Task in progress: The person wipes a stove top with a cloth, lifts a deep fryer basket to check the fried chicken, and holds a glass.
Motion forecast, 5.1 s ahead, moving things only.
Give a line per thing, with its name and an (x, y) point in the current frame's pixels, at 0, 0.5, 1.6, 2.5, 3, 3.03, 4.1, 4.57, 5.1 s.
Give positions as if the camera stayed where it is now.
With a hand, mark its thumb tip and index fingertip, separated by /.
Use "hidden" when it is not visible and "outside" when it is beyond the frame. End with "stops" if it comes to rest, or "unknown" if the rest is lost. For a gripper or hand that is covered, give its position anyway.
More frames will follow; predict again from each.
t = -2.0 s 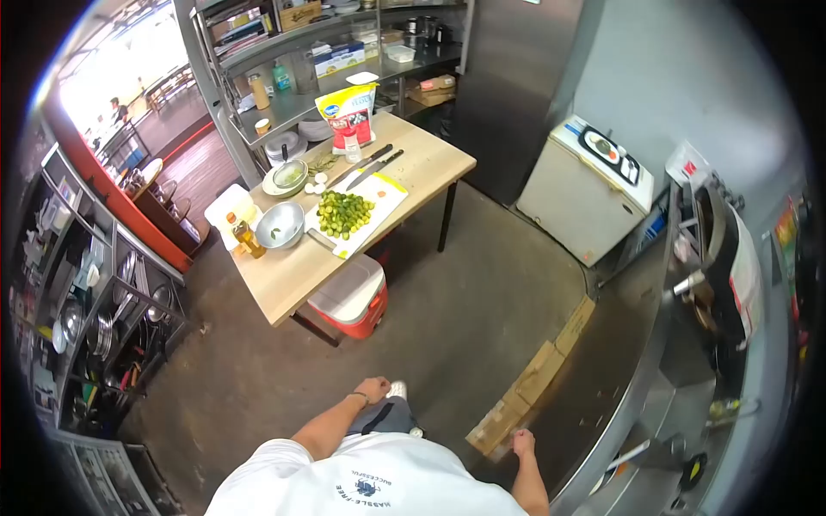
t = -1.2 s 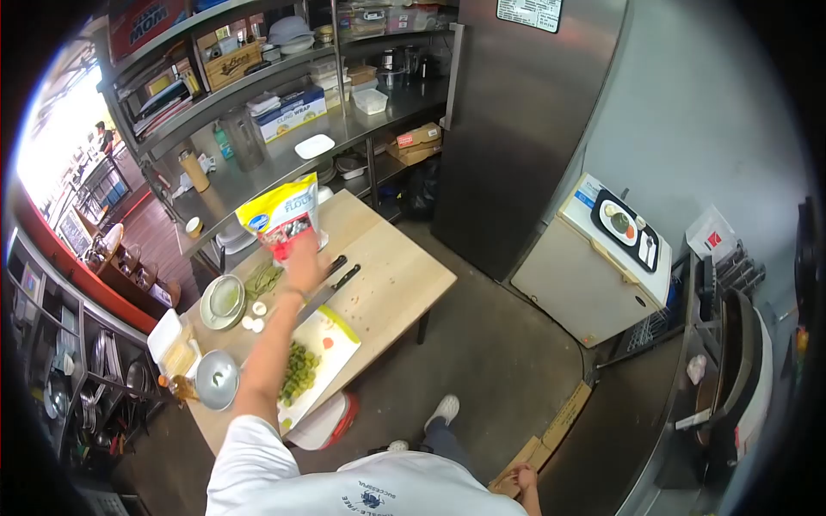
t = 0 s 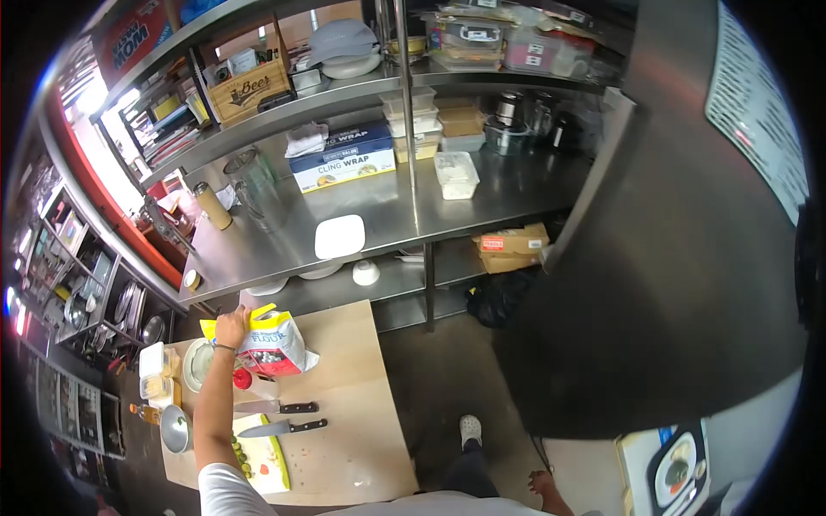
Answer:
yellow, white and red flour bag: (268, 342) (289, 287) (362, 155) (355, 149) stops
left hand: (249, 310)/(242, 315) (261, 229)/(251, 239) (351, 113)/(344, 115) (362, 150)/(345, 140) (425, 54)/(305, 19) (433, 37)/(335, 5) unknown
right hand: (532, 476)/(527, 477) (549, 392)/(547, 396) (499, 243)/(505, 249) (431, 173)/(437, 154) (405, 223)/(397, 214) (402, 230)/(393, 220) outside outside outside

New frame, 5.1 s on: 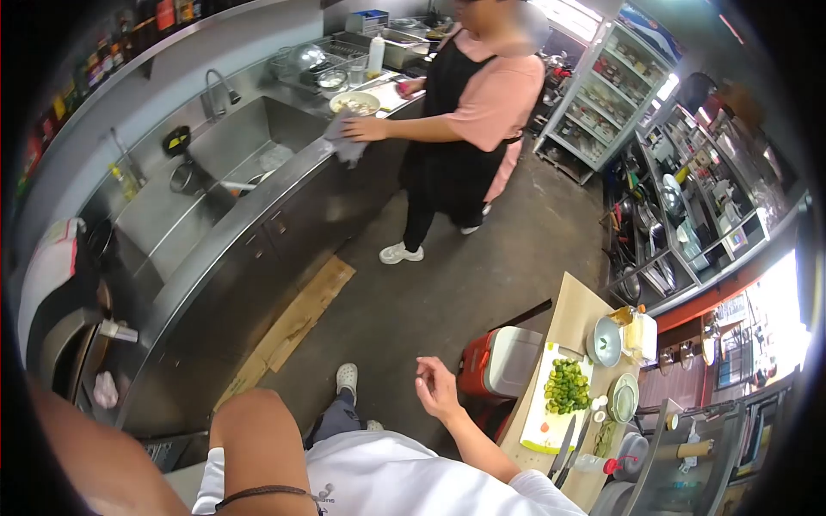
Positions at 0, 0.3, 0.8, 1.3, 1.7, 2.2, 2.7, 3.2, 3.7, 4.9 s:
small piece of fried chicken: hidden hidden hidden hidden hidden hidden hidden (371, 79) (407, 63) hidden
right hand: (418, 376)/(422, 358) (435, 323)/(443, 304) (538, 299)/(548, 293) (556, 234)/(556, 235) (528, 264)/(528, 269) (536, 189)/(535, 191) (506, 134)/(505, 135) (490, 124)/(490, 126) (503, 131)/(501, 133) (532, 144)/(530, 146)

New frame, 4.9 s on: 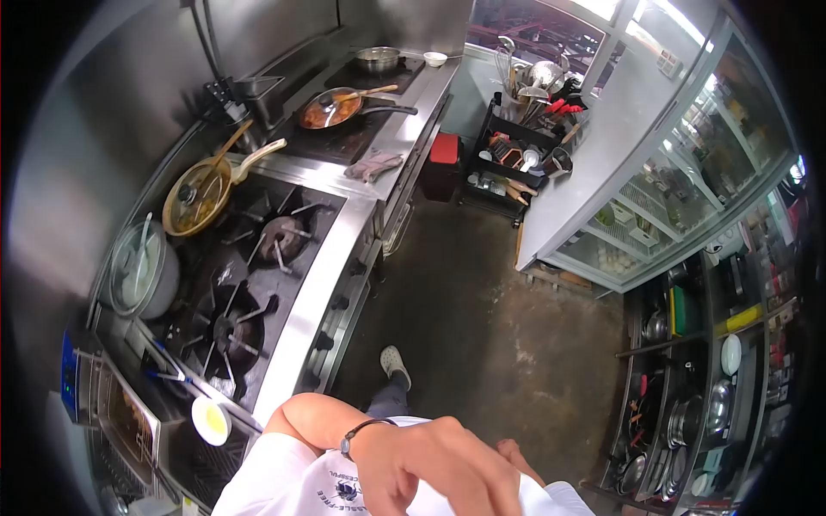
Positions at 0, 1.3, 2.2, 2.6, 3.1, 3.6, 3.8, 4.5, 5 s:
small piece of fried chicken: hidden hidden (334, 193) (281, 330) (233, 393) (229, 368) (228, 367) (225, 374) (219, 385)
grey cloth: (374, 166) (360, 162) (303, 175) (222, 288) (219, 278) (240, 292) (240, 293) (219, 282) (240, 304)
left hand: outside (356, 37)/(361, 41) (328, 197)/(328, 200) (277, 338)/(278, 331) (229, 402)/(233, 390) (222, 378)/(230, 369) (223, 377)/(230, 369) (218, 384)/(228, 376) (212, 397)/(222, 389)
right hand: (498, 447)/(494, 445) (374, 169)/(363, 160) (315, 166)/(304, 166) (227, 287)/(226, 294) (215, 270)/(215, 276) (240, 281)/(232, 289) (246, 291)/(240, 293) (220, 268)/(216, 283) (237, 293)/(241, 297)

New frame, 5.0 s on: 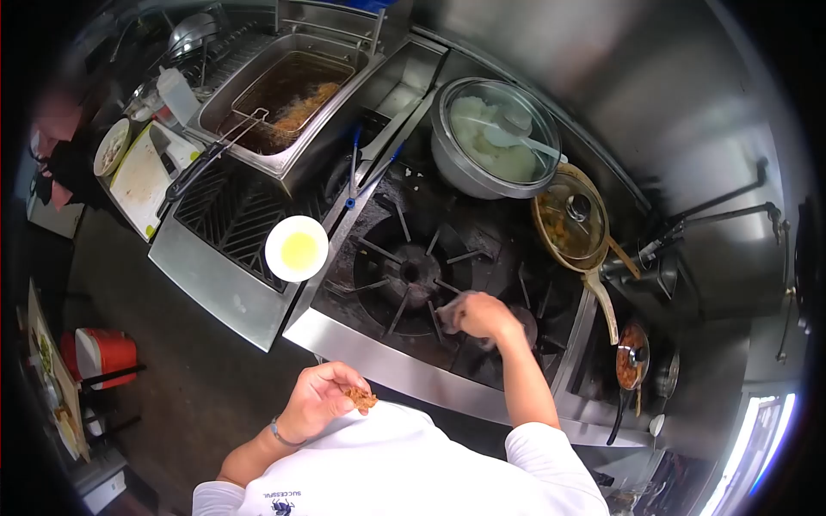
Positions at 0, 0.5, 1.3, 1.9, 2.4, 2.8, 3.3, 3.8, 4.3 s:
small piece of fried chicken: (361, 399) (334, 387) (321, 384) (315, 383) (327, 381) (324, 380) (322, 396) (328, 396) (360, 405)
grey cloth: (453, 315) (457, 258) (443, 207) (420, 202) (418, 215) (437, 259) (444, 252) (523, 258) (498, 252)
left hand: (344, 398)/(355, 384) (318, 391)/(329, 378) (307, 385)/(319, 372) (302, 386)/(315, 375) (311, 385)/(324, 372) (311, 386)/(324, 368) (308, 400)/(320, 385) (313, 397)/(324, 384) (347, 408)/(356, 390)
right hand: (467, 314)/(461, 316) (485, 265)/(463, 244) (454, 214)/(452, 191) (427, 206)/(419, 197) (434, 220)/(425, 210) (446, 274)/(438, 270) (450, 258)/(451, 256) (533, 267)/(532, 250) (509, 254)/(498, 239)

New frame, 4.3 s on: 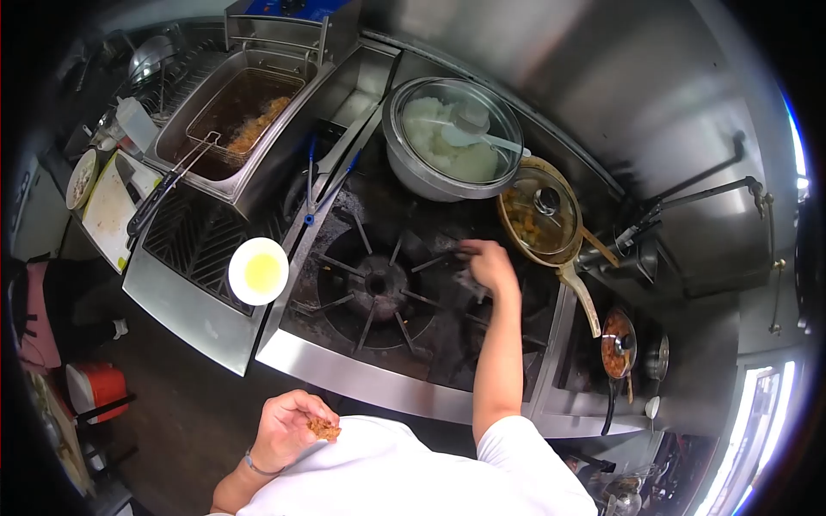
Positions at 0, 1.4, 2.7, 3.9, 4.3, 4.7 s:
small piece of fried chicken: (324, 430) (343, 428) (224, 482) (60, 338) (57, 312) (56, 297)
grey cloth: (465, 255) (481, 257) (472, 285) stops
left hand: (309, 434)/(320, 414) (330, 433)/(336, 414) (217, 485)/(223, 475) (53, 338)/(61, 329) (50, 306)/(61, 301) (49, 293)/(61, 289)
right hand: (476, 257)/(463, 242) (463, 278)/(457, 255) (226, 392)/(222, 384) (141, 206)/(145, 209) (131, 218)/(140, 211) (146, 236)/(154, 234)

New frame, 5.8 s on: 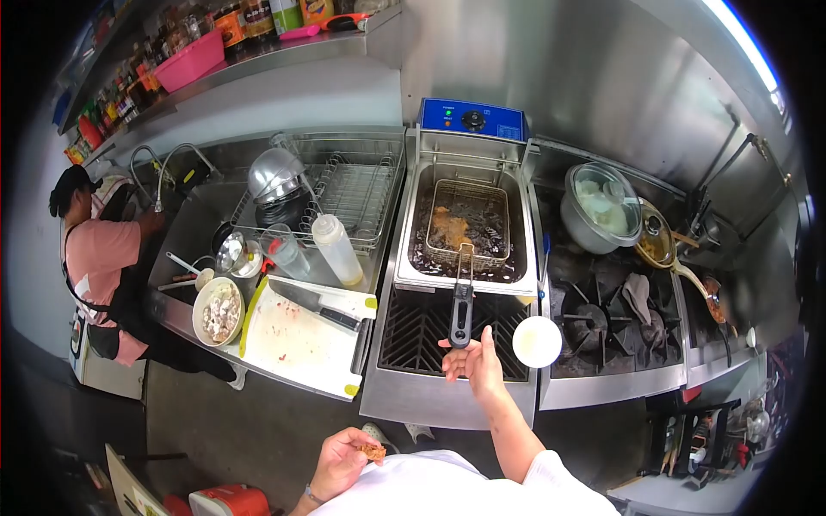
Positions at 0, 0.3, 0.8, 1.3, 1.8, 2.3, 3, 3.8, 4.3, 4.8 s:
small piece of fried chicken: (374, 453) (371, 454) (371, 453) (388, 505) hidden hidden hidden hidden hidden hidden
left hand: (360, 455)/(372, 442) (358, 456)/(370, 443) (355, 456)/(368, 443) outside/(378, 487) outside (333, 493)/(341, 506) (358, 510)/outside (360, 511)/(364, 513) outside outside
right hand: (491, 326)/(440, 345) (487, 328)/(437, 347) (485, 324)/(436, 342) (479, 324)/(432, 345) (488, 328)/(443, 346) (415, 363)/(403, 380) (353, 399)/(350, 410) (362, 403)/(364, 412) (342, 414)/(344, 424) (320, 455)/(324, 461)

